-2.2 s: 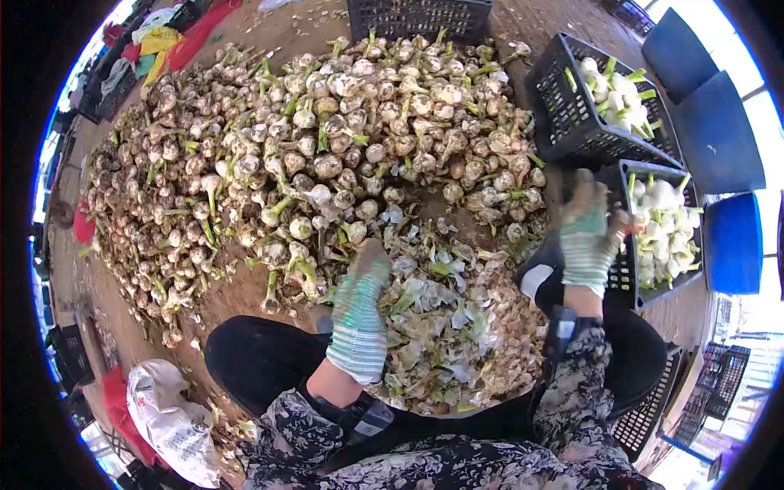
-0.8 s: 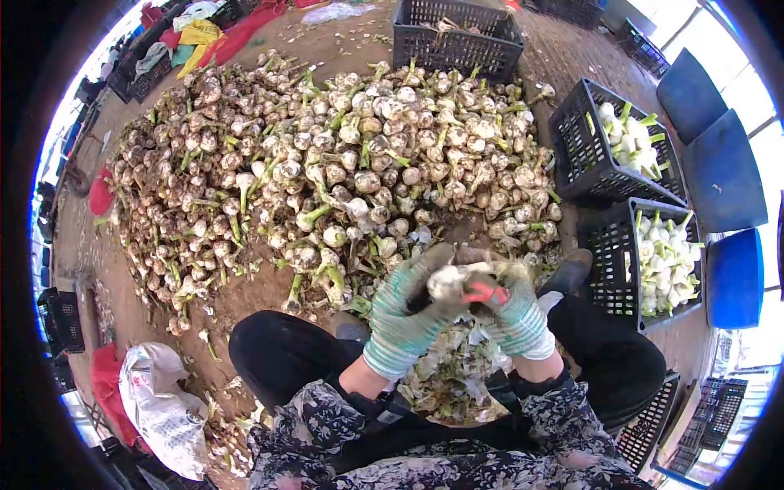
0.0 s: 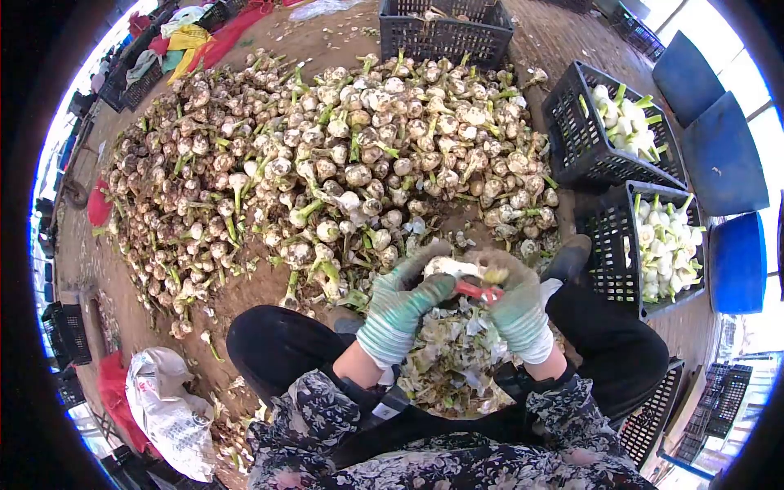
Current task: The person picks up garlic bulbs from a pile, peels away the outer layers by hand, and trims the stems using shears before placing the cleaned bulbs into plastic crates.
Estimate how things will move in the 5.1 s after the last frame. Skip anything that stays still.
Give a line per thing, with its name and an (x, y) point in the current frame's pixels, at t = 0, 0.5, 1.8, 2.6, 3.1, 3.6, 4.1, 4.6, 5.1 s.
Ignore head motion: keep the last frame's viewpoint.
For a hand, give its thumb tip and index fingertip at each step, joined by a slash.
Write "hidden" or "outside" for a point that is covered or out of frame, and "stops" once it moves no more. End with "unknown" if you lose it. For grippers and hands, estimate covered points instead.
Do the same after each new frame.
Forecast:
small red-handled cutter: (478, 292) (495, 281) (509, 296) (480, 294) (499, 302) (465, 324) (480, 298) (463, 314) (456, 389)
garlic bulb with a thin stem: (443, 269) (455, 273) (442, 279) (438, 285) (452, 298) (430, 293) (422, 299) (403, 296) (389, 278)
left hand: (448, 281)/(444, 249) (474, 291)/(461, 262) (454, 308)/(450, 247) (450, 310)/(454, 257) (452, 316)/(455, 259) (444, 282)/(448, 248) (423, 286)/(424, 235) (385, 256)/(397, 226) (385, 255)/(400, 217)
right hand: (478, 285)/(475, 260) (483, 281)/(487, 261) (491, 294)/(485, 273) (474, 279)/(474, 273) (484, 296)/(479, 287) (466, 315)/(463, 304) (469, 296)/(463, 276) (480, 315)/(477, 303) (453, 380)/(447, 327)

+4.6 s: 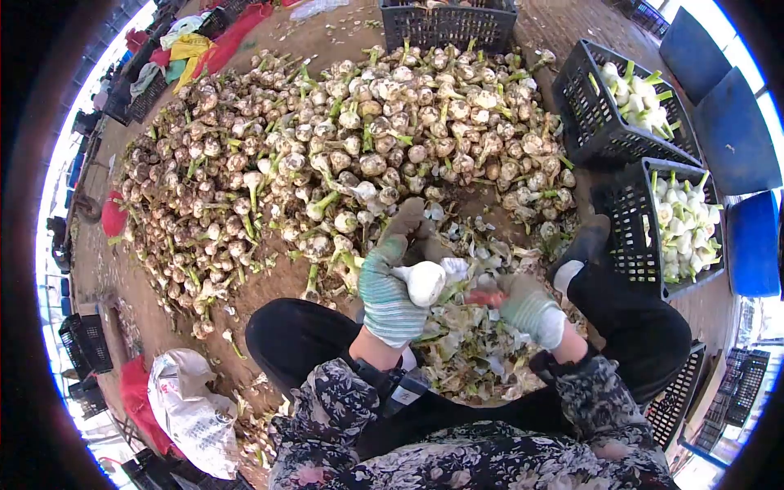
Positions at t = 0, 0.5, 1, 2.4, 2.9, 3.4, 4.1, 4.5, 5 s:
small red-handled cutter: (485, 298) (480, 374) (597, 203) (503, 261) (511, 259) (506, 277) (564, 237) (522, 289) (511, 300)
garlic bulb with a thin stem: (424, 283) (409, 265) (680, 173) hidden hidden hidden hidden hidden hidden
garlic bulb with a green stem: hidden hidden hidden (458, 257) (472, 254) (463, 260) (465, 257) (484, 277) (480, 278)
left hand: (403, 239)/(413, 209) (403, 239)/(416, 200) (428, 228)/(436, 221) (475, 285)/(444, 221) (441, 241)/(458, 236) (479, 273)/(454, 229) (470, 278)/(462, 225) (490, 312)/(489, 236) (475, 305)/(481, 247)
right hand: (502, 298)/(499, 286) (477, 365)/(469, 311) (586, 202)/(576, 197) (498, 260)/(493, 231) (505, 253)/(499, 242) (508, 264)/(501, 244) (549, 239)/(541, 239) (505, 284)/(506, 241) (499, 285)/(503, 267)

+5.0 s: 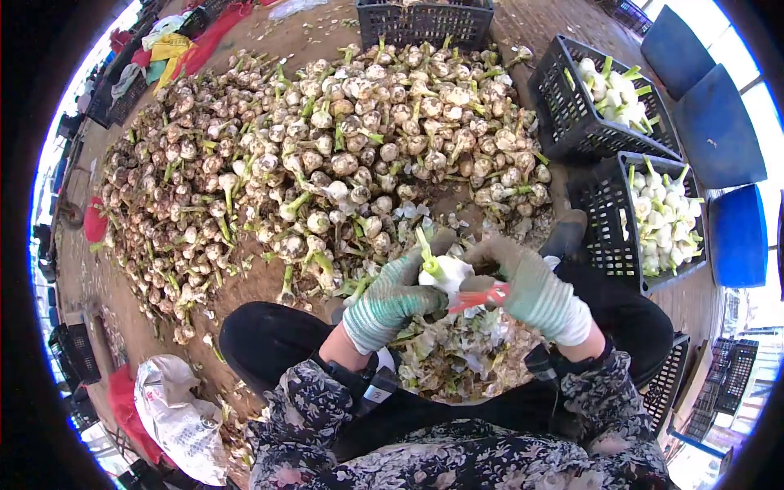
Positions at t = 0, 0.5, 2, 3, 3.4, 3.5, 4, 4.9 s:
small red-handled cutter: (479, 298) (492, 255) (455, 295) (453, 311) (493, 284) (463, 295) (482, 267) (454, 285)
garlic bulb with a green stem: (446, 276) (451, 281) (418, 287) (423, 290) (431, 296) (433, 292) (416, 282) (422, 289)
left hand: (441, 303)/(447, 244) (453, 307)/(453, 243) (386, 222)/(433, 232) (393, 240)/(417, 232) (407, 237)/(437, 227) (415, 239)/(434, 218) (401, 232)/(411, 210) (402, 249)/(400, 209)
right hand: (465, 282)/(470, 265) (477, 255)/(482, 235) (449, 290)/(447, 272) (449, 301)/(450, 280) (473, 280)/(467, 260) (457, 291)/(456, 263) (470, 265)/(469, 253) (451, 280)/(444, 259)

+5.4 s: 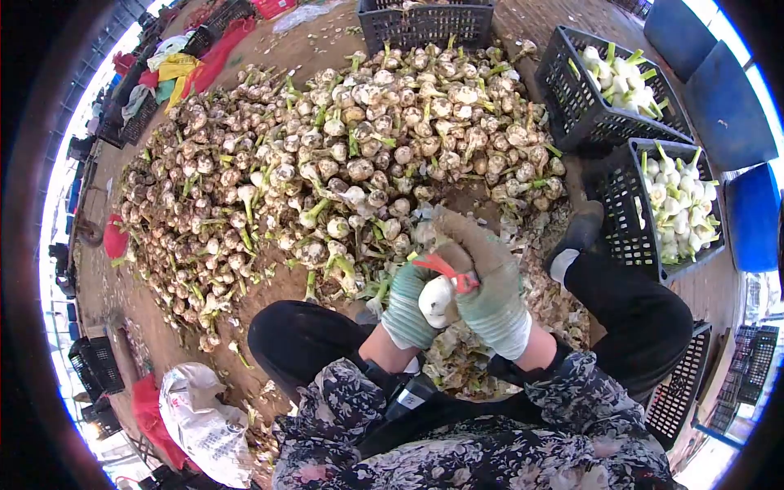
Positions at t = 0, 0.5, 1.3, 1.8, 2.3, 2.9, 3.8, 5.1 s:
small red-handled cutter: (446, 271) (448, 311) (514, 143) (427, 229) (423, 200) (440, 216) (479, 243) (497, 274)
garlic bulb with a green stem: (439, 301) (436, 284) hidden hidden hidden hidden hidden hidden
garlic bulb with a long green stem: hidden hidden hidden (414, 199) (385, 201) (388, 215) (422, 227) (453, 286)
left hand: (432, 255)/(450, 246) (424, 253)/(447, 249) (415, 227)/(426, 224) (389, 201)/(413, 198) (405, 213)/(362, 187) (382, 217)/(379, 199) (427, 237)/(417, 207) (438, 319)/(464, 234)
right hand: (453, 251)/(451, 222) (434, 309)/(429, 260) (512, 139)/(517, 121) (424, 214)/(437, 178) (417, 187)/(417, 174) (428, 207)/(429, 189) (474, 232)/(471, 208) (478, 307)/(461, 267)

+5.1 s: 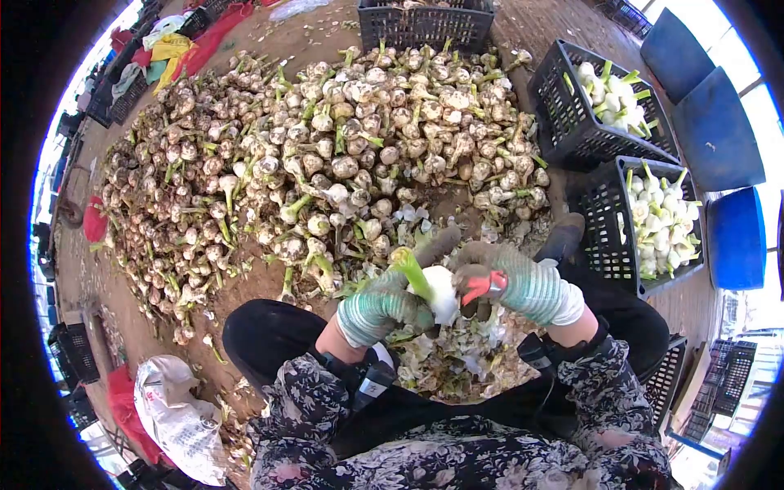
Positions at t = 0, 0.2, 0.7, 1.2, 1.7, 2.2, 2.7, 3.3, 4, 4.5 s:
small red-handled cutter: (483, 284) (491, 276) (477, 297) (505, 256) (474, 272) (482, 276) (457, 269) (573, 136) (431, 194) (452, 227)
garlic bulb with a long green stem: (439, 294) (443, 295) (447, 297) (462, 278) (427, 273) (428, 266) (419, 268) (574, 91) hidden hidden
garlic bulb with a short pale stem: hidden hidden hidden hidden hidden hidden hidden hidden (394, 214) (405, 232)
left hand: (423, 327)/(451, 242) (424, 328)/(454, 249) (447, 320)/(457, 254) (455, 300)/(458, 247) (417, 248)/(426, 220) (405, 254)/(401, 216) (387, 253)/(394, 221) (385, 227)/(378, 209) (377, 217)/(388, 210) (419, 255)/(380, 210)
right hand: (462, 316)/(447, 275) (462, 290)/(450, 277) (475, 288)/(473, 278) (496, 252)/(487, 243) (465, 266)/(460, 240) (483, 257)/(483, 245) (448, 272)/(445, 244) (537, 125)/(521, 109) (415, 187)/(406, 177) (426, 236)/(430, 205)

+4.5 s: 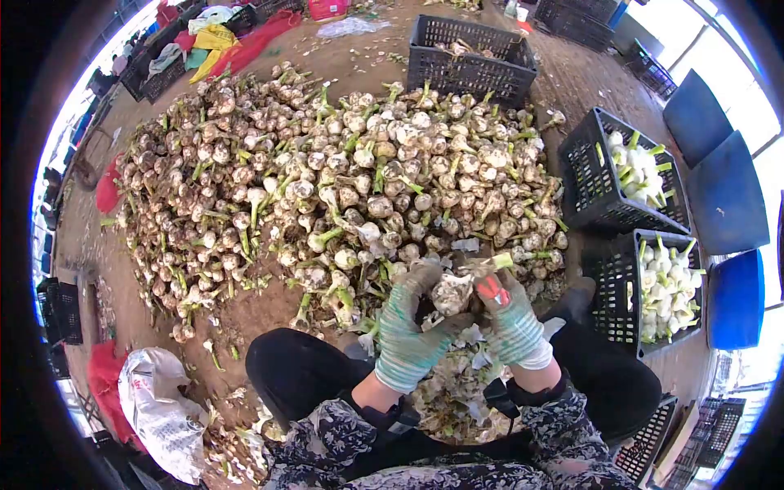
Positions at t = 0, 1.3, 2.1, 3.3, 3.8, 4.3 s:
small red-handled cutter: (492, 292) (557, 325) (512, 336) (491, 319) (490, 311) (485, 329)
garlic bulb with a short pale stem: (452, 293) (477, 339) (476, 338) (440, 324) (441, 318) (442, 335)
left hand: (465, 317)/(435, 271) (458, 321)/(486, 298) (486, 373)/(489, 302) (434, 301)/(438, 265) (431, 285)/(432, 265) (442, 299)/(436, 259)
right hand: (468, 298)/(474, 269) (543, 317)/(526, 301) (506, 332)/(498, 310) (485, 319)/(483, 301) (491, 304)/(489, 292) (480, 325)/(464, 309)

